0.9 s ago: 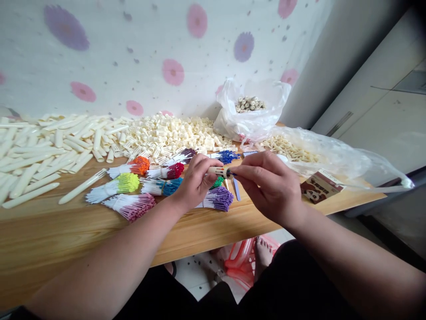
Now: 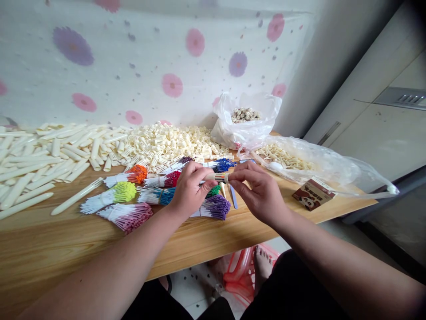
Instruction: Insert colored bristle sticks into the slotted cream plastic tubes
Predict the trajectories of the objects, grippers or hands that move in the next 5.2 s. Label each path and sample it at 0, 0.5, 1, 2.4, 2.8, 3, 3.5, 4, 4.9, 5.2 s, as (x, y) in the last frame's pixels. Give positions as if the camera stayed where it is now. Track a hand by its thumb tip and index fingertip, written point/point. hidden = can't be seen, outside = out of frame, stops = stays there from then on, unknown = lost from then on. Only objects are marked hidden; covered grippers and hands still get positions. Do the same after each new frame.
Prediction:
slotted cream plastic tube: (217, 178) (206, 174) (200, 177) (206, 186) (210, 185) (215, 186) (218, 185) (218, 180) (224, 190) (252, 92)
cream plastic cap with stem: (223, 190) (223, 190) hidden (215, 189) (220, 184) (225, 182) (227, 176) (224, 168) (236, 178) (263, 84)
left hand: (218, 181)/(215, 175) (206, 172)/(209, 178) (213, 177)/(205, 184) (217, 185)/(210, 192) (220, 187)/(213, 189) (224, 193)/(215, 193) (232, 194)/(220, 196) (227, 191)/(221, 195) (227, 203)/(226, 200) (213, 171)/(213, 175)
right hand: (233, 181)/(227, 183) (247, 177)/(241, 179) (223, 182)/(223, 183) (222, 198)/(214, 192) (224, 192)/(218, 182) (234, 183)/(225, 180) (231, 175)/(226, 177) (222, 180)/(224, 169) (243, 169)/(243, 172) (265, 86)/(263, 91)

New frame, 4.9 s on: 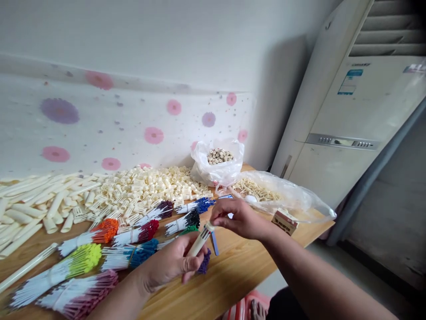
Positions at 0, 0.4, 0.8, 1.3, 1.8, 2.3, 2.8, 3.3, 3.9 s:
slotted cream plastic tube: (199, 243) (221, 143) hidden hidden hidden hidden hidden hidden hidden
slotted cream plastic tube: (27, 268) (27, 268) (27, 268) (27, 268) (23, 272) (179, 290) (198, 262) (82, 218) (89, 222)
cream plastic cap with stem: (210, 227) (228, 140) hidden hidden hidden hidden hidden hidden hidden
left hand: (202, 258)/(204, 251) (190, 220)/(191, 223) (189, 222)/(189, 229) (190, 228)/(190, 234) (27, 275)/(19, 280) (180, 289)/(181, 291) (195, 268)/(188, 267) (86, 228)/(87, 229) (92, 228)/(90, 231)
right hand: (214, 219)/(216, 220) (229, 140)/(229, 142) (219, 150)/(222, 148) (209, 172)/(207, 168) (234, 229)/(230, 224) (190, 277)/(182, 262) (204, 257)/(202, 254) (118, 230)/(120, 233) (128, 220)/(127, 221)

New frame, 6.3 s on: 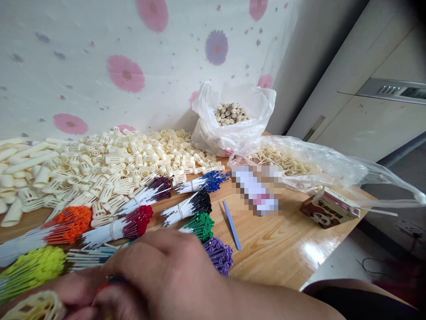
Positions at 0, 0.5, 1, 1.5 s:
slotted cream plastic tube: hidden hidden (119, 276) (163, 246)

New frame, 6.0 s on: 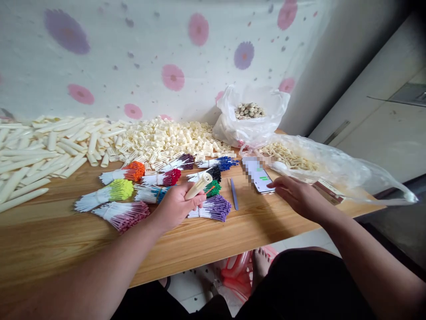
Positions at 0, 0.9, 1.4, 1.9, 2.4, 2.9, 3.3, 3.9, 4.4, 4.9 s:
slotted cream plastic tube: (198, 187) (199, 188) (196, 186) (196, 205) (200, 209) (209, 199) (210, 194) (88, 170) (73, 176) (144, 189)
orange-tipped stick: hidden (213, 195) (209, 196) (213, 204) (220, 218) (214, 199) (213, 195) hidden hidden hidden
left hand: (206, 196)/(201, 199) (210, 201)/(205, 207) (209, 201)/(206, 207) (205, 209)/(205, 207) (207, 213)/(205, 207) (205, 205)/(210, 194) (203, 200)/(206, 190) (116, 172)/(114, 177) (95, 175)/(94, 180) (155, 197)/(154, 203)
right hand: (275, 188)/(271, 187) (216, 197)/(214, 195) (212, 196)/(210, 195) unknown

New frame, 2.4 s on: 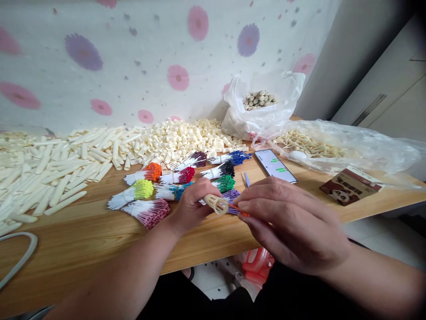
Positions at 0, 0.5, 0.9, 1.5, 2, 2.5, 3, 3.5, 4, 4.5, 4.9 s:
slotted cream plastic tube: (216, 204) (224, 193) (225, 188) (114, 172) (104, 179) (162, 186) (220, 180) (217, 196) (221, 200) stops
orange-tipped stick: (236, 210) (228, 192) (227, 189) hidden hidden hidden hidden hidden hidden hidden hidden
yellow-tipped stick: hidden hidden hidden hidden hidden (167, 207) (241, 184) (245, 193) (255, 211) (256, 216) (253, 215)
left hand: (223, 206)/(221, 202) (220, 199)/(225, 188) (218, 194)/(220, 184) (137, 172)/(136, 177) (120, 177)/(120, 181) (173, 194)/(173, 199) (240, 189)/(238, 195) (230, 190)/(229, 194) (232, 196)/(231, 202) (236, 196)/(233, 204) (235, 197)/(233, 202)
right hand: (247, 217)/(235, 217) (245, 195)/(240, 198) (241, 190)/(238, 195) (177, 185)/(176, 188) (136, 184)/(140, 185) (185, 188)/(185, 192) (246, 186)/(244, 186) unknown

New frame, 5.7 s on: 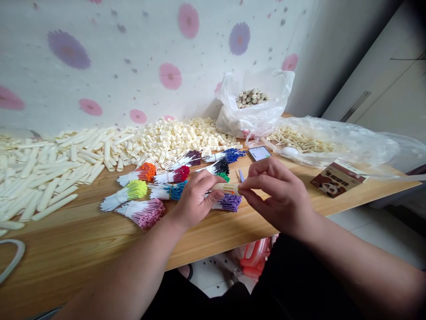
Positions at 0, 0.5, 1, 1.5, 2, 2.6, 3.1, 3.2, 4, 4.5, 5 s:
slotted cream plastic tube: (226, 188) (223, 182) (107, 204) (133, 210) (199, 198) (210, 179) (205, 191) (207, 194) (214, 191) (227, 192) (228, 190)
pink-tipped stick: hidden hidden hidden hidden hidden (233, 186) (241, 201) (245, 207) (223, 193) hidden hidden
left hand: (225, 193)/(226, 184) (222, 188)/(220, 179) (130, 203)/(131, 205) (131, 214)/(136, 211) (197, 208)/(192, 213) (233, 190)/(232, 198) (216, 184)/(217, 187) (217, 186)/(218, 190) (223, 194)/(220, 185) (225, 197)/(226, 188) (224, 193)/(226, 190)
right hand: (245, 186)/(240, 193) (238, 185)/(232, 189) (173, 201)/(171, 206) (152, 203)/(154, 204) (211, 198)/(211, 202) (238, 185)/(237, 186) unknown

